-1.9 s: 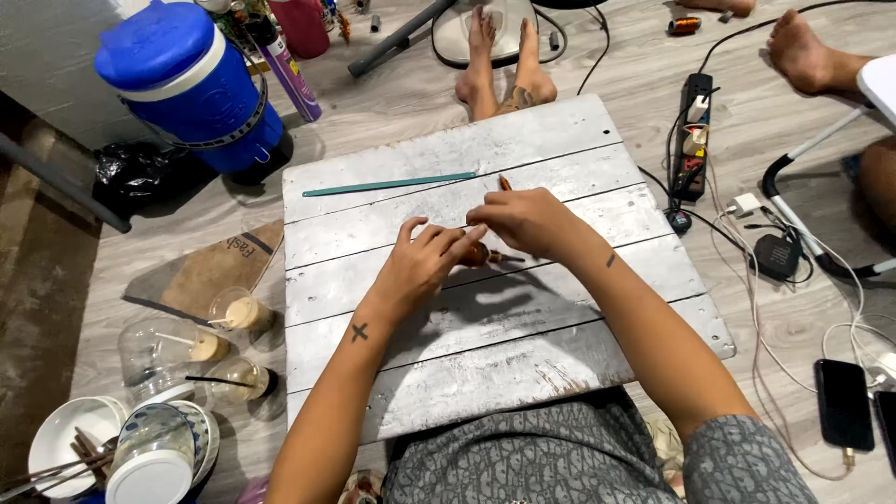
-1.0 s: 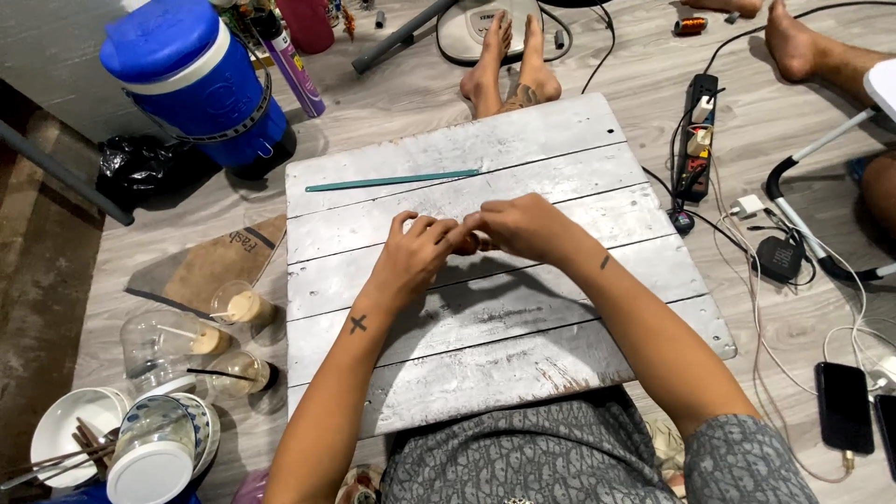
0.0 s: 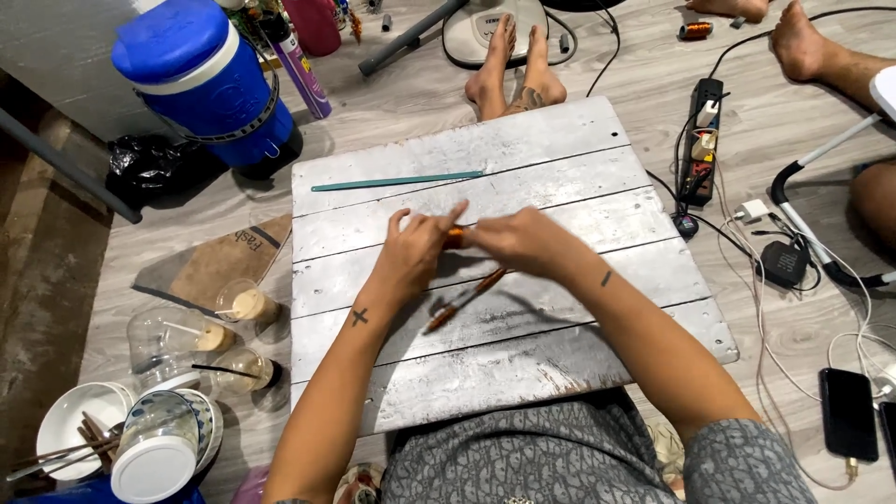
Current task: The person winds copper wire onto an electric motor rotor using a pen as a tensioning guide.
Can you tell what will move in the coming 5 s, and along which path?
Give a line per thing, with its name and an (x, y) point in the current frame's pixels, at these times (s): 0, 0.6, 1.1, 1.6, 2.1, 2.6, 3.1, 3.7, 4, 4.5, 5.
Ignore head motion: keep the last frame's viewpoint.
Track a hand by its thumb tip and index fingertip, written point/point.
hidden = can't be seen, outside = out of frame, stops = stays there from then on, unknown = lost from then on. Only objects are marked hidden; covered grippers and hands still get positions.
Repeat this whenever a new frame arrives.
copper-wound motor rotor: (445, 237) (471, 244) (476, 249) (430, 217) (473, 248) (440, 228) (475, 251) (433, 213) (450, 235) (473, 252) (428, 213)
orange pen with copper wire: (466, 298) (538, 320) (537, 319) (523, 322) (555, 298) (555, 285) (556, 270) (556, 240) (528, 240) (527, 264) (496, 263)
left hand: (438, 239)/(463, 201) (463, 247)/(486, 225) (473, 253)/(492, 228) (418, 230)/(433, 181) (469, 256)/(487, 218) (431, 235)/(448, 189) (460, 255)/(494, 228) (428, 230)/(429, 190) (437, 239)/(460, 197) (461, 253)/(478, 229) (412, 224)/(425, 179)
right hand: (477, 245)/(466, 239) (490, 222)/(484, 217) (490, 209)/(484, 206) (456, 265)/(449, 262) (485, 223)/(471, 213) (457, 272)/(463, 271) (487, 221)/(480, 216) (464, 272)/(458, 270) (477, 243)/(472, 238) (486, 225)/(480, 224) (468, 275)/(464, 273)

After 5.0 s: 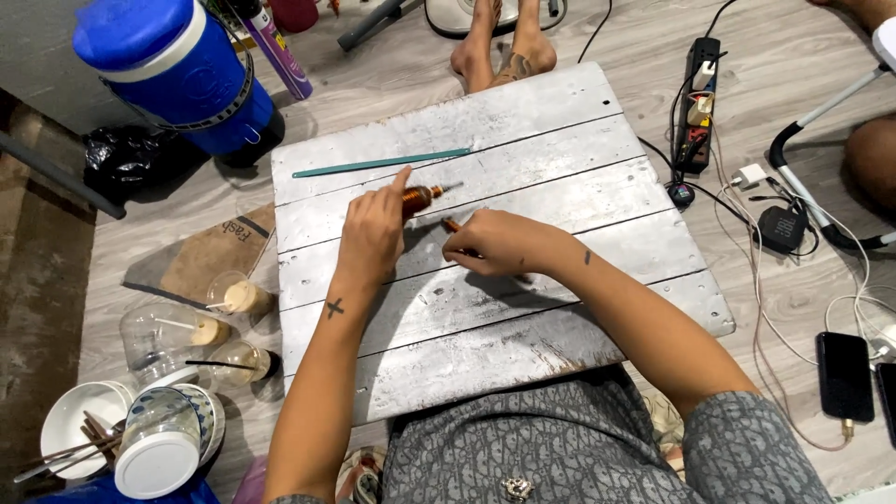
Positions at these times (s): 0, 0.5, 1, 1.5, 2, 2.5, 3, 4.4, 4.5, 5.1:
copper-wound motor rotor: (410, 200) (453, 226) (431, 213) (443, 223) (432, 217) (453, 233) (457, 236) (404, 204) (407, 209) (461, 246)
orange pen with copper wire: (483, 248) (469, 255) (479, 282) (552, 297) (528, 297) (539, 252) (541, 261) hidden hidden (560, 232)
left hand: (395, 212)/(404, 164) (452, 235)/(454, 189) (422, 220)/(433, 173) (441, 235)/(447, 190) (424, 228)/(435, 178) (442, 241)/(463, 204) (452, 243)/(467, 217) (417, 221)/(406, 189) (417, 225)/(410, 191) (447, 259)/(470, 198)
right hand: (455, 262)/(451, 260) (465, 207)/(454, 199) (464, 241)/(462, 235) (470, 217)/(457, 208) (459, 241)/(454, 238) (464, 215)/(456, 212) (473, 199)/(465, 186) (457, 264)/(440, 251) (457, 253)/(439, 244) (483, 197)/(475, 192)

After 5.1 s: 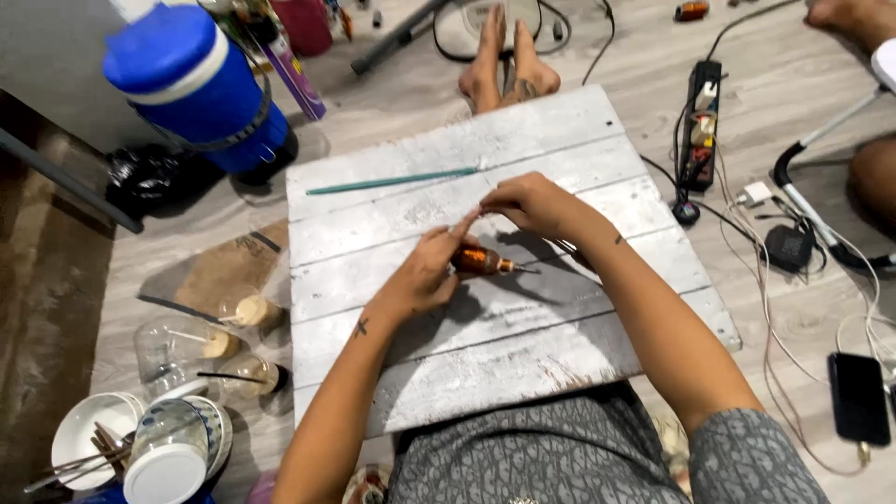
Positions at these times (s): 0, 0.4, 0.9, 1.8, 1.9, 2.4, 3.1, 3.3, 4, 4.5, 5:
copper-wound motor rotor: (469, 259) (425, 218) (399, 192) (421, 201) (422, 202) (444, 220) (422, 207) (415, 207) (439, 213) (421, 200) (430, 219)
orange pen with copper wire: (566, 246) (556, 246) (545, 246) (545, 246) (545, 246) (505, 194) (527, 231) (523, 235) (528, 192) (491, 208) (468, 220)
left hand: (454, 272)/(478, 212) (437, 235)/(433, 200) (418, 201)/(410, 187) (417, 209)/(430, 208) (419, 211)/(430, 208) (449, 227)/(458, 219) (413, 210)/(429, 207) (401, 209)/(426, 202) (449, 223)/(440, 210) (414, 206)/(420, 202) (414, 217)/(427, 211)
right hand: (490, 212)/(483, 207) (479, 217)/(470, 212) (446, 251)/(439, 245) (450, 247)/(437, 240) (454, 234)/(438, 231) (479, 199)/(483, 197) (442, 240)/(446, 243) (440, 242)/(439, 247) (462, 207)/(469, 206) (440, 228)/(443, 226) (458, 224)/(459, 218)

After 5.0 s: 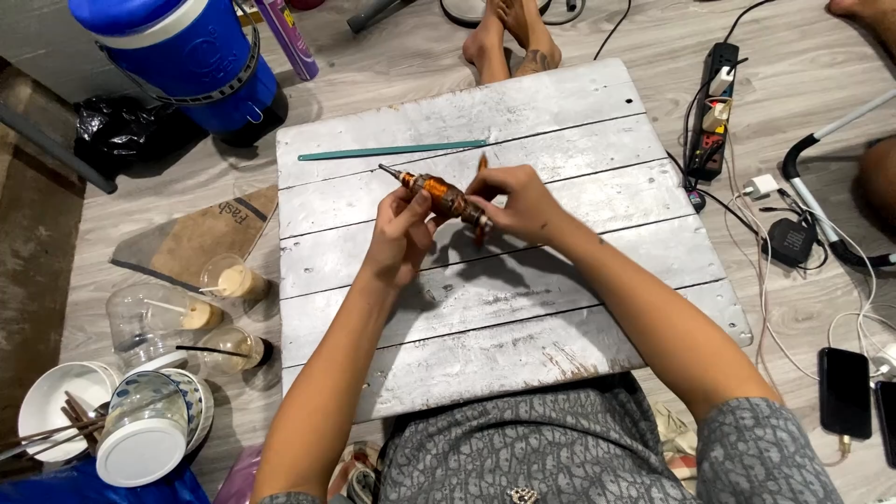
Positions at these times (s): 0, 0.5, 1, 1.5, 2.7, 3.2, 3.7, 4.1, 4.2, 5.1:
copper-wound motor rotor: (442, 196) (458, 206) (421, 173) (452, 202) (442, 203) (443, 201) (446, 205) (456, 205) (459, 203) (430, 179)
orange pen with copper wire: (480, 199) (500, 212) (523, 229) (515, 231) hidden hidden hidden hidden hidden (517, 233)
left hand: (426, 193)/(438, 187) (463, 213)/(458, 206) (408, 176)/(413, 175) (455, 209)/(450, 200) (437, 202)/(445, 191) (445, 204)/(451, 187) (451, 211)/(454, 189) (460, 215)/(461, 191) (464, 215)/(463, 191) (449, 190)/(436, 166)
right hand: (470, 203)/(471, 197) (487, 167)/(494, 159) (440, 221)/(449, 220) (483, 171)/(491, 166) (471, 202)/(471, 196) (470, 204)/(470, 198) (468, 204)/(466, 199) (471, 187)/(475, 184) (474, 184)/(480, 182) (464, 191)/(460, 192)

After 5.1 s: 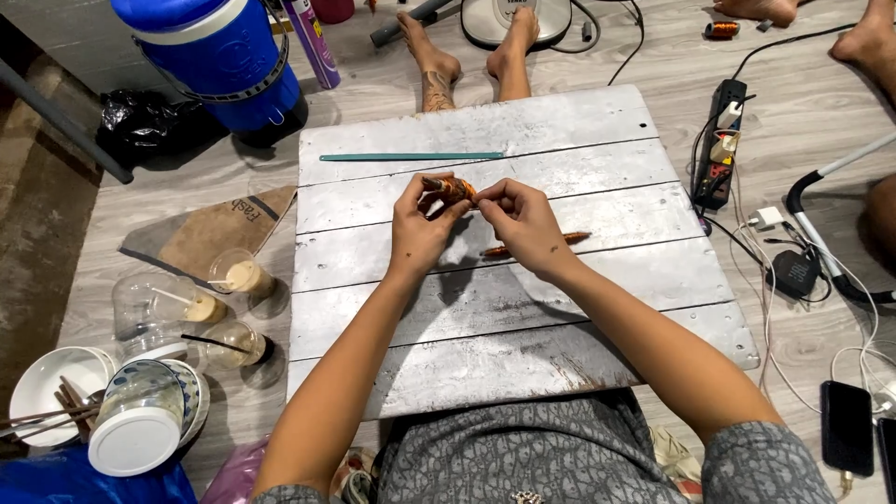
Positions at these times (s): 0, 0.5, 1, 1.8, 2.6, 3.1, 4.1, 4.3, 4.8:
copper-wound motor rotor: (449, 190) (444, 179) (457, 189) (476, 220) (476, 226) (475, 220) (438, 184) (444, 182) (450, 189)
orange pen with copper wire: (535, 245) (535, 228) (532, 226) (543, 200) (543, 200) (543, 200) (505, 211) (505, 208) (505, 202)
left hand: (467, 202)/(456, 179) (440, 187)/(433, 166) (442, 191)/(443, 178) (471, 223)/(475, 205) (479, 239)/(477, 216) (482, 233)/(476, 214) (427, 181)/(433, 180) (432, 181)/(433, 183) (438, 187)/(442, 182)
right hand: (482, 204)/(477, 205) (463, 225)/(468, 220) (468, 223)/(458, 212) (489, 217)/(488, 208) (487, 206)/(493, 198) (490, 205)/(495, 201) (473, 219)/(467, 220) stops

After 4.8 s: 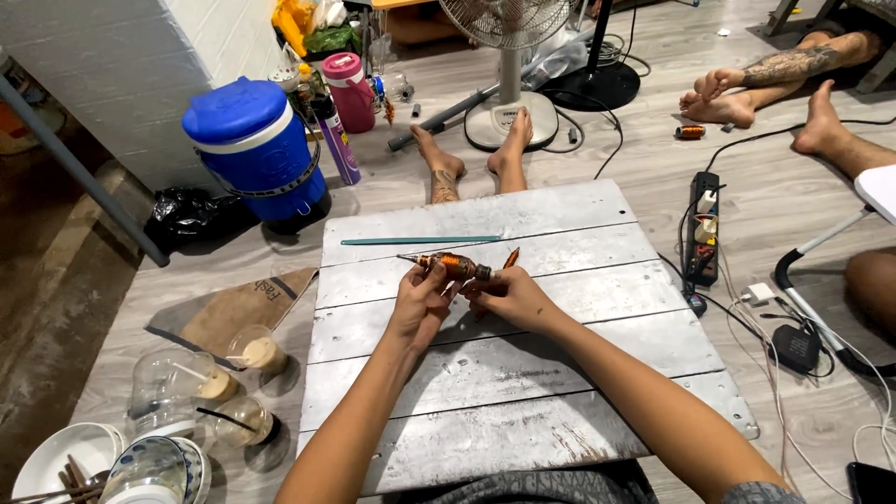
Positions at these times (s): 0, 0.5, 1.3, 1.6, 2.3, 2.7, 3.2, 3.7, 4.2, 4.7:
copper-wound motor rotor: (451, 266) (471, 287) (449, 265) (444, 266) (466, 280) (483, 275) (480, 292) (482, 292) (485, 295) (485, 284)
orange pen with copper wire: (500, 277) (501, 264) (481, 287) (477, 278) (478, 290) stops
left hand: (440, 265)/(444, 260) (474, 288)/(470, 277) (454, 266)/(447, 262) (443, 264)/(440, 264) (475, 284)/(467, 274) (442, 266)/(421, 234) (471, 299)/(487, 263) (461, 295)/(480, 260) (467, 306)/(482, 267) (469, 296)/(493, 261)
right hand: (473, 297)/(464, 293) (490, 277)/(490, 275) (468, 292)/(463, 273) (459, 321)/(445, 278) (476, 305)/(466, 262) (477, 294)/(476, 259) (481, 310)/(478, 285) stops

